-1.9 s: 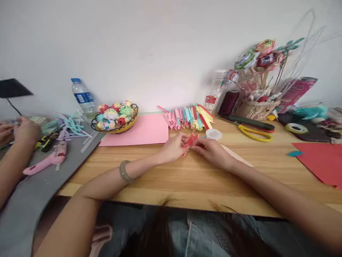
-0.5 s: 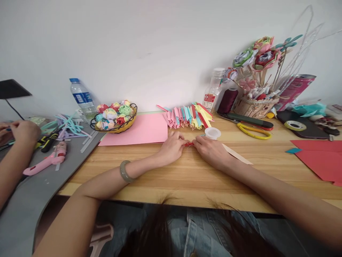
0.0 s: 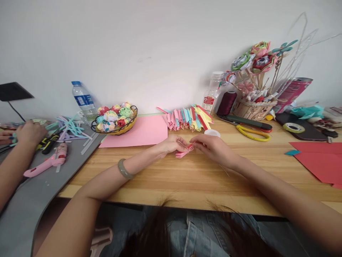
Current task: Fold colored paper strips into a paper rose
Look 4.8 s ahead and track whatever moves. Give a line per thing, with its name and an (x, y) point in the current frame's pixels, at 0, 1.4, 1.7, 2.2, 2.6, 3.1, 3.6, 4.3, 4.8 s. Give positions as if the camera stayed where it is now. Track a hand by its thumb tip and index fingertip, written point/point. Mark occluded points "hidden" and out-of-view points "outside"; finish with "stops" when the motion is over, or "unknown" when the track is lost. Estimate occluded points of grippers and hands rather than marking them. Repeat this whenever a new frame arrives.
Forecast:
red folded paper bundle: (186, 150) (180, 149) (179, 149) (179, 150) (179, 150) (181, 149) (183, 149) stops
left hand: (188, 151)/(189, 149) (181, 150)/(183, 149) (180, 150)/(184, 149) (179, 151)/(184, 149) (181, 152)/(179, 154) (185, 149)/(179, 156) (182, 146)/(181, 151) (182, 146)/(181, 150) (184, 147)/(185, 149)
right hand: (194, 145)/(189, 145) (185, 148)/(183, 148) (186, 146)/(187, 148) (187, 145)/(186, 148) (185, 145)/(185, 147) (183, 147)/(186, 148) (186, 148)/(188, 149) (189, 151)/(191, 152) (187, 151)/(188, 151)

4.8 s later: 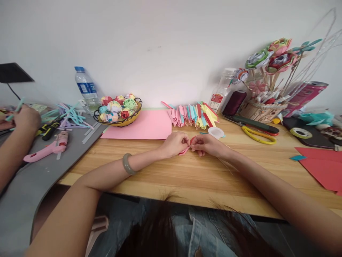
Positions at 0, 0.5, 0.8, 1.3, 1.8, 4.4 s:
red folded paper bundle: (188, 147) (190, 146) (189, 145) (189, 146) (189, 146) (189, 124)
red and yellow handled scissors: (254, 132) (254, 132) (254, 132) (254, 132) (254, 132) (273, 158)
left hand: (188, 144)/(189, 146) (192, 147)/(189, 149) (186, 146)/(185, 154) (183, 141)/(182, 140) (184, 138)/(183, 138) (192, 125)/(187, 130)
right hand: (191, 148)/(192, 148) (190, 149)/(192, 149) (192, 148)/(190, 150) (199, 149)/(199, 153) (200, 151)/(197, 157) (257, 160)/(272, 159)

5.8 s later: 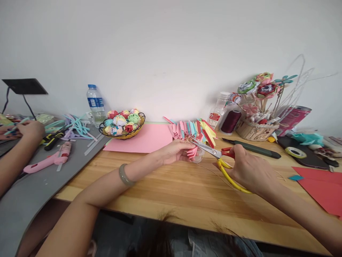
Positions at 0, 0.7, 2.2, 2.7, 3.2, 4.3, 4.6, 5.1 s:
red folded paper bundle: (192, 150) (196, 151) (193, 153) (185, 147) (188, 147) (199, 145) stops
red and yellow handled scissors: (223, 157) (221, 156) (231, 172) (247, 158) hidden (266, 159) stops
left hand: (197, 147)/(193, 152) (201, 150)/(196, 155) (199, 153)/(198, 150) (186, 148)/(186, 151) (187, 148)/(181, 151) (195, 145)/(194, 139) (199, 146)/(193, 135) (201, 142)/(196, 140)
right hand: (220, 160)/(229, 155) (217, 159)/(224, 151) (224, 165)/(233, 183) (240, 150)/(243, 168) unknown

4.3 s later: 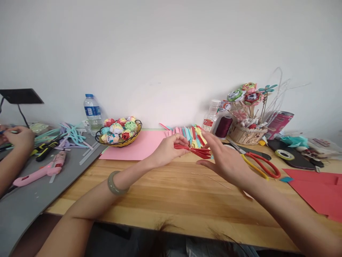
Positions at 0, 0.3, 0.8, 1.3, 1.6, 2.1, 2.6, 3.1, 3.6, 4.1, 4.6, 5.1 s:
red folded paper bundle: (193, 151) (193, 151) (193, 151) (187, 154) (192, 164) (194, 166) (194, 166) (193, 165) (192, 158) stops
left hand: (189, 151)/(189, 145) (193, 151)/(187, 141) (194, 148)/(190, 146) (192, 146)/(197, 152) (197, 153)/(203, 169) (200, 158)/(204, 165) (201, 164)/(203, 164) (199, 165)/(203, 165) (197, 156)/(202, 155) (200, 165)/(202, 158) (200, 166)/(199, 162) (203, 164)/(201, 160)
right hand: (200, 157)/(201, 135) (195, 158)/(197, 163) (197, 155)/(196, 165) (209, 145)/(201, 143) (197, 156)/(191, 154) (199, 154)/(196, 154) (201, 154)/(198, 155) (200, 153)/(197, 152) (189, 175)/(195, 139) (193, 172)/(196, 138) (197, 161)/(196, 150) (198, 157)/(196, 156)

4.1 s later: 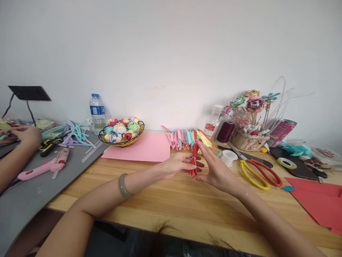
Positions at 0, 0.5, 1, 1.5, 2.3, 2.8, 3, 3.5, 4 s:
left hand: (201, 169)/(203, 162) (201, 170)/(200, 166) (204, 168)/(201, 164) (202, 169)/(203, 162) (201, 168)/(202, 164) (202, 167)/(202, 164) (201, 168)/(199, 165) (197, 169)/(194, 144) (199, 175)/(196, 142)
right hand: (194, 176)/(198, 142) (198, 165)/(197, 154) (199, 161)/(197, 159) (197, 162)/(193, 158) (198, 161)/(192, 157) (203, 161)/(197, 163) (199, 161)/(198, 163) (201, 163)/(198, 166) (200, 162)/(197, 162)

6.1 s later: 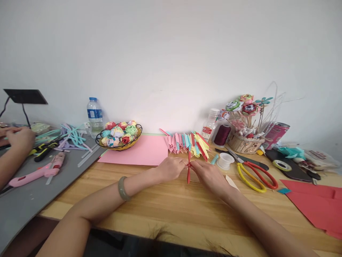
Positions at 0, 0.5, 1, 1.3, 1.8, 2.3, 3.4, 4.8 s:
red folded paper bundle: (189, 166) (191, 166) (187, 169) (186, 168) (187, 169) (187, 171) (193, 182) (193, 164)
left hand: (183, 166)/(187, 164) (186, 167)/(188, 167) (185, 162)/(186, 154) (180, 158)/(183, 157) (187, 174)/(187, 166) (184, 169)/(185, 169) (197, 180)/(186, 170) (198, 166)/(197, 162)
right hand: (193, 169)/(193, 172) (195, 169)/(194, 172) (197, 164)/(192, 156) (199, 161)/(196, 162) (190, 171)/(187, 165) (192, 170)/(191, 172) (188, 170)/(186, 174) (199, 167)/(201, 171)

